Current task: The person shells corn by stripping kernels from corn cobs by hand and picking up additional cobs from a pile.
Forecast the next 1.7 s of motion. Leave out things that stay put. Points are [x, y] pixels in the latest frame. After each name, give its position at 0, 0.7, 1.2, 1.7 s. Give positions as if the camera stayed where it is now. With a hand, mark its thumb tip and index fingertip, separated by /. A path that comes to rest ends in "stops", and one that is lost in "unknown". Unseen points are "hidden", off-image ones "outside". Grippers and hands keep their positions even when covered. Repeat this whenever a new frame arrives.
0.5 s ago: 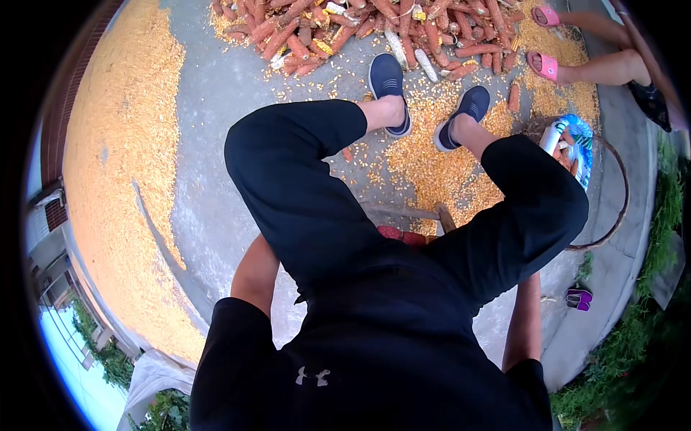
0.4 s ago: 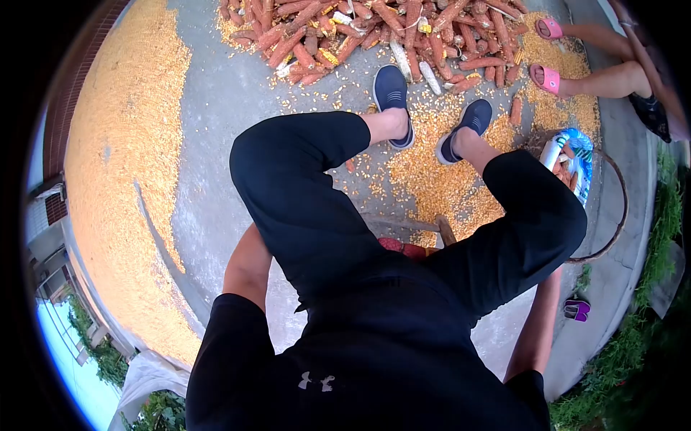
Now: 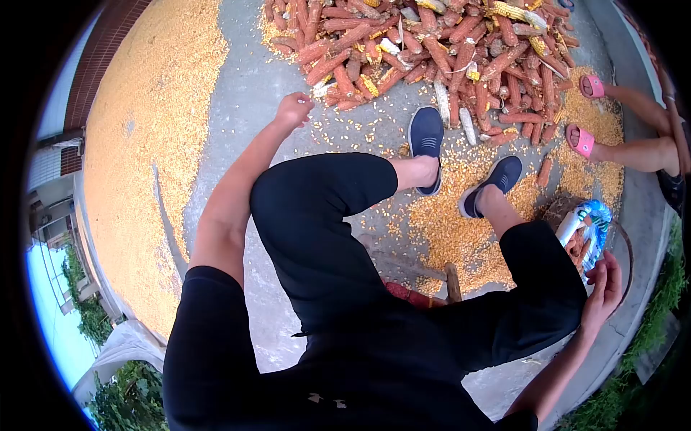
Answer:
bunch of reddish corn cobs: [335, 71] [342, 66] [378, 65] [514, 180]
left hand: [314, 104]/[309, 102] [357, 93]/[333, 85] [383, 78]/[381, 63] [501, 182]/[525, 186]
right hand: [604, 266]/[605, 252] [585, 239]/[582, 234] [579, 252]/[581, 241] [567, 189]/[543, 174]

